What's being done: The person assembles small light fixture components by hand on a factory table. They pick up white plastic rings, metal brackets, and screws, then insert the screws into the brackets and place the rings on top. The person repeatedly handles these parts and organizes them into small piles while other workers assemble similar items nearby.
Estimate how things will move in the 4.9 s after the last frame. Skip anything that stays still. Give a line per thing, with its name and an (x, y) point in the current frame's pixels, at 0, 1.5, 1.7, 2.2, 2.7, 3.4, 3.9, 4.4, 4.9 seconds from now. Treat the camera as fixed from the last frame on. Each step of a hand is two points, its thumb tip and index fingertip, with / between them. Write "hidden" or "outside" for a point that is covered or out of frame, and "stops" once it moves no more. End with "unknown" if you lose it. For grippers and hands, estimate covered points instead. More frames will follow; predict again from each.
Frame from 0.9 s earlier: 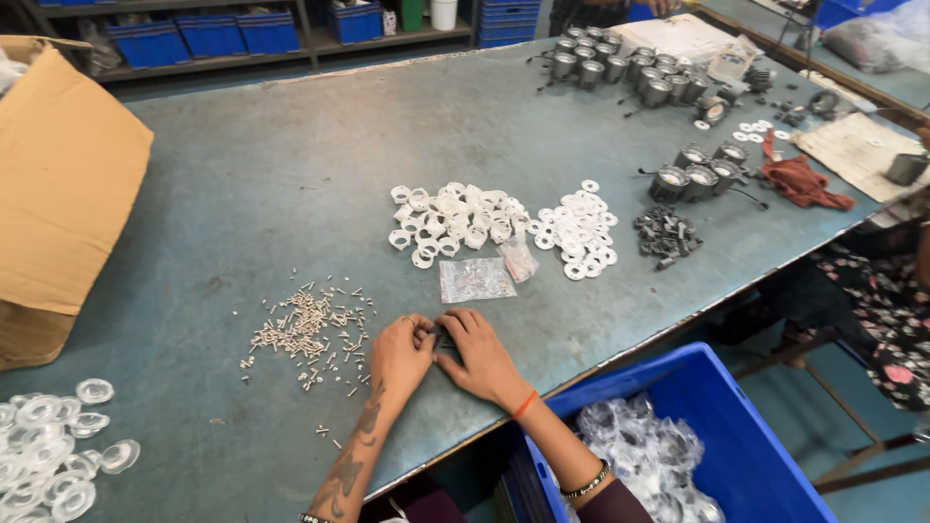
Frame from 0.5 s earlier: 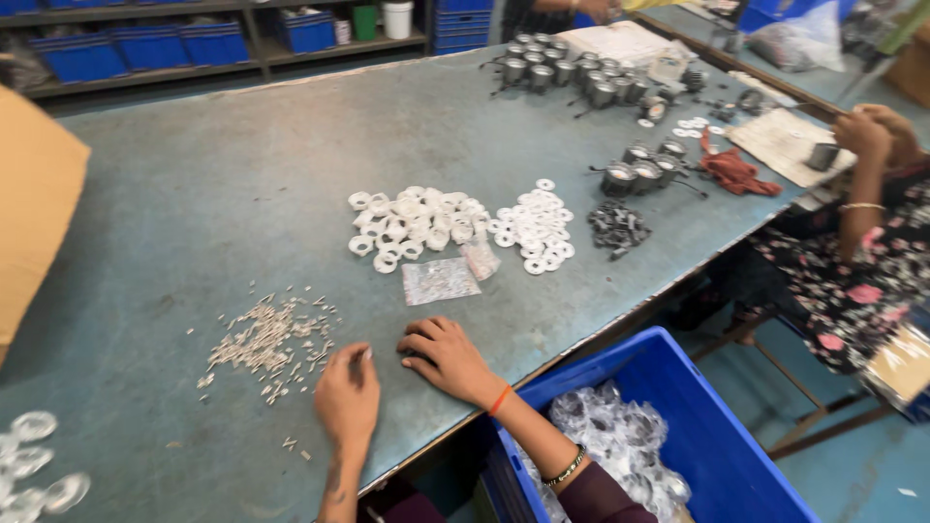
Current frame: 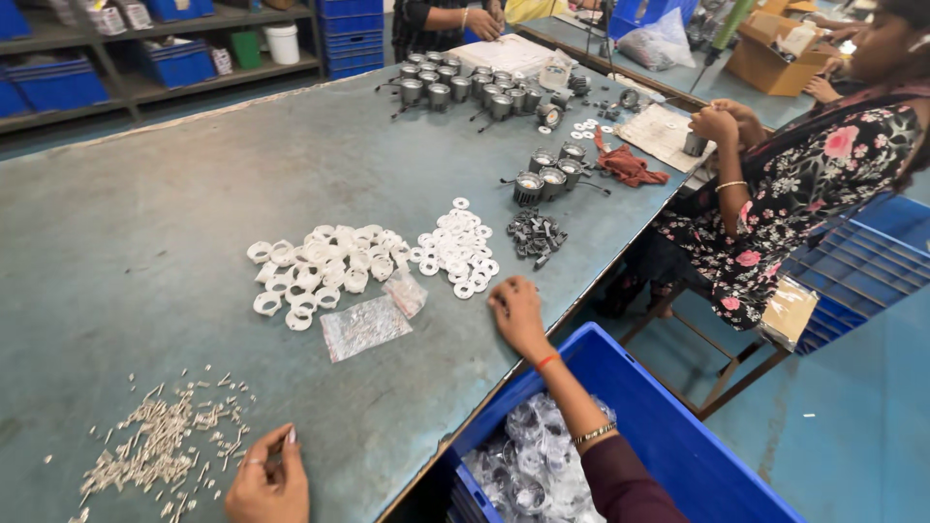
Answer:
pinch of tiny metal screws: hidden hidden hidden hidden hidden (149, 493) (115, 483) (134, 477) (86, 470)
left hand: (291, 438)/(284, 432) (50, 482)/(26, 479) (44, 472)/(36, 468) (156, 511)/(158, 499) (129, 502)/(129, 499) (147, 494)/(142, 493) (98, 484)/(105, 471) (124, 482)/(118, 462) (67, 475)/(63, 469)
right hand: (487, 303)/(492, 296) outside/(138, 441) (195, 475)/(174, 467) (206, 500)/(185, 501) (176, 484)/(169, 477) (180, 477)/(170, 476) (159, 502)/(155, 496) (177, 438)/(168, 438) (163, 498)/(161, 491)

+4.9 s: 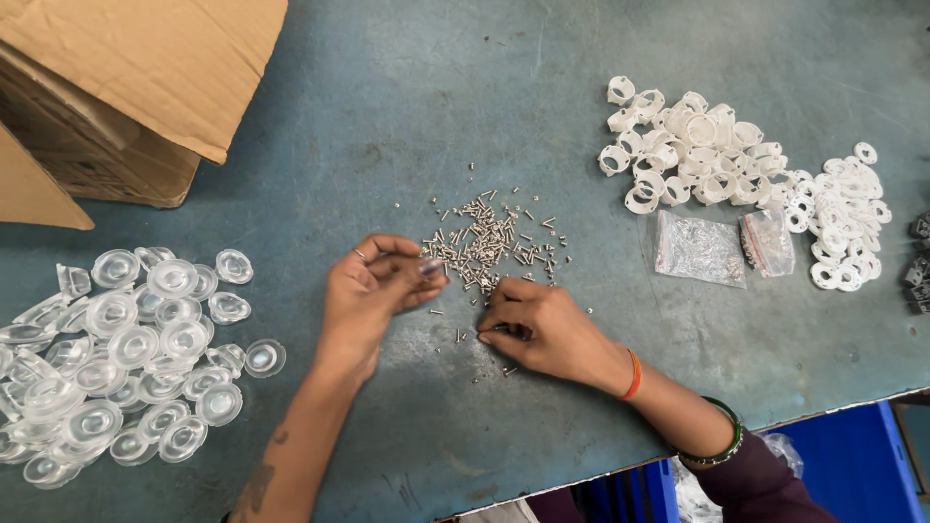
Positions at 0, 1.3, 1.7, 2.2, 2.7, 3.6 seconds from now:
pinch of tiny metal screws: (437, 269) (404, 292) (407, 293) (415, 293) (362, 218) (375, 225)
left hand: (426, 265)/(419, 253) (405, 303)/(397, 280) (409, 306)/(398, 281) (410, 293)/(406, 287) (353, 221)/(363, 217) (377, 228)/(377, 227)
right hand: (484, 341)/(483, 331) (476, 346)/(464, 322) (475, 336)/(473, 330) (461, 299)/(452, 285) (407, 288)/(403, 279) (429, 196)/(428, 186)

